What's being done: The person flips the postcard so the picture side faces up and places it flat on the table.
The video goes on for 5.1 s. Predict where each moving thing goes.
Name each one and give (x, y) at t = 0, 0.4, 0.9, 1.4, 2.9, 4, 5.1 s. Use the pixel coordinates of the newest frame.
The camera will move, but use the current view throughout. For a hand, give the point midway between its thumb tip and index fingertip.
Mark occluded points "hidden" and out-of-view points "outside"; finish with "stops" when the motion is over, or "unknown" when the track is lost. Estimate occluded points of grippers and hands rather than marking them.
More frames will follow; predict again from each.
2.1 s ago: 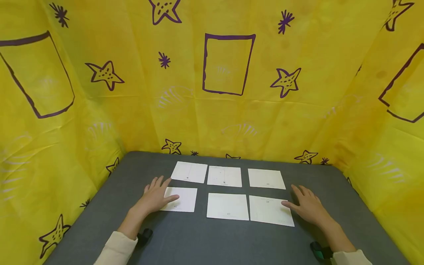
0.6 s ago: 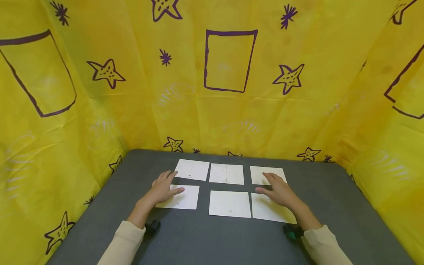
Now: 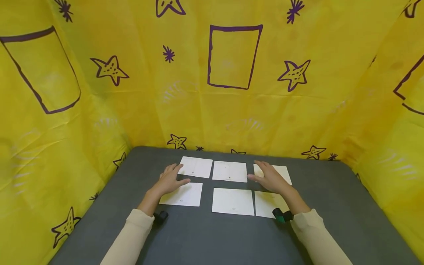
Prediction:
left hand: (182, 173) (182, 170) (181, 166) (184, 164) (182, 167) (176, 169) (172, 169)
right hand: (250, 169) (240, 166) (228, 163) (214, 165) (200, 172) (208, 174) (207, 171)

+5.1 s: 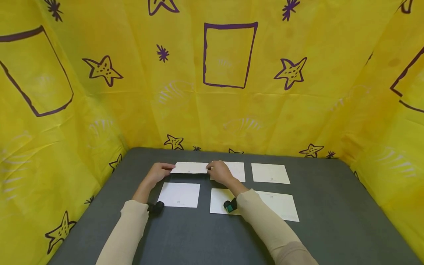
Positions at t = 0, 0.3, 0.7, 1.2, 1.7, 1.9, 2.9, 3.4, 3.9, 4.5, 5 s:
left hand: (169, 170) (171, 169) (171, 167) (170, 164) (170, 163) (170, 161) (170, 158) (169, 157) (170, 159) (169, 164) (168, 167)
right hand: (204, 171) (205, 170) (205, 168) (206, 165) (207, 163) (207, 163) (205, 161) (204, 161) (204, 163) (203, 167) (201, 171)

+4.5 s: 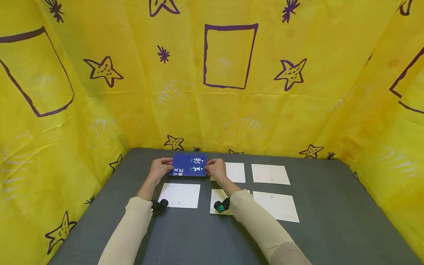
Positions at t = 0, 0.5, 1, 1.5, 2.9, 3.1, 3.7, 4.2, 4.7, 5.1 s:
left hand: (169, 164) (168, 167) (168, 168) (172, 163) (208, 169) (210, 170) stops
right hand: (203, 168) (201, 172) (201, 171) (209, 166) (240, 167) (241, 168) (240, 169) (241, 171) stops

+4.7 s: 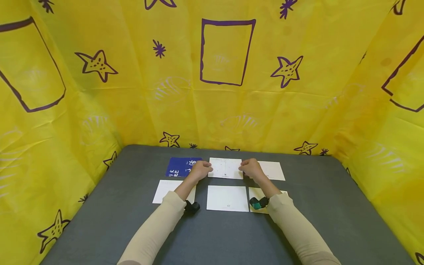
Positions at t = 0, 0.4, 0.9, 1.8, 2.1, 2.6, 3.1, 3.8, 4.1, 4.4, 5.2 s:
left hand: (209, 168) (208, 168) (206, 165) (205, 160) stops
right hand: (238, 168) (240, 168) (242, 168) (241, 164) stops

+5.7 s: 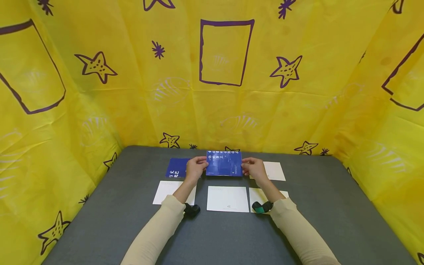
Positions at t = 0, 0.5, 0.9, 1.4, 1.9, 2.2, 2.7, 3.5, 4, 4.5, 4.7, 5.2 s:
left hand: (205, 162) (206, 165) (206, 167) (206, 169) (208, 164) (217, 166) (234, 170) (249, 173) (252, 174) stops
right hand: (240, 164) (240, 166) (240, 169) (240, 172) (244, 168) (249, 168) (258, 166) (272, 167) (278, 170) stops

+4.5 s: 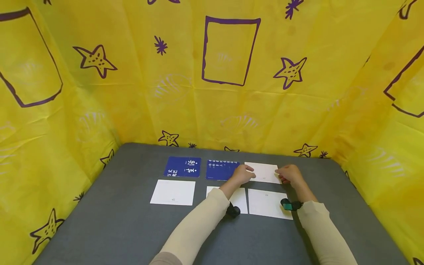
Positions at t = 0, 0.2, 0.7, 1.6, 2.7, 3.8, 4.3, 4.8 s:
left hand: (253, 175) (252, 175) (252, 177) (250, 176) (246, 173) (246, 171) (247, 169) (247, 166)
right hand: (278, 174) (278, 173) (277, 174) (280, 178) (281, 174) (284, 168) stops

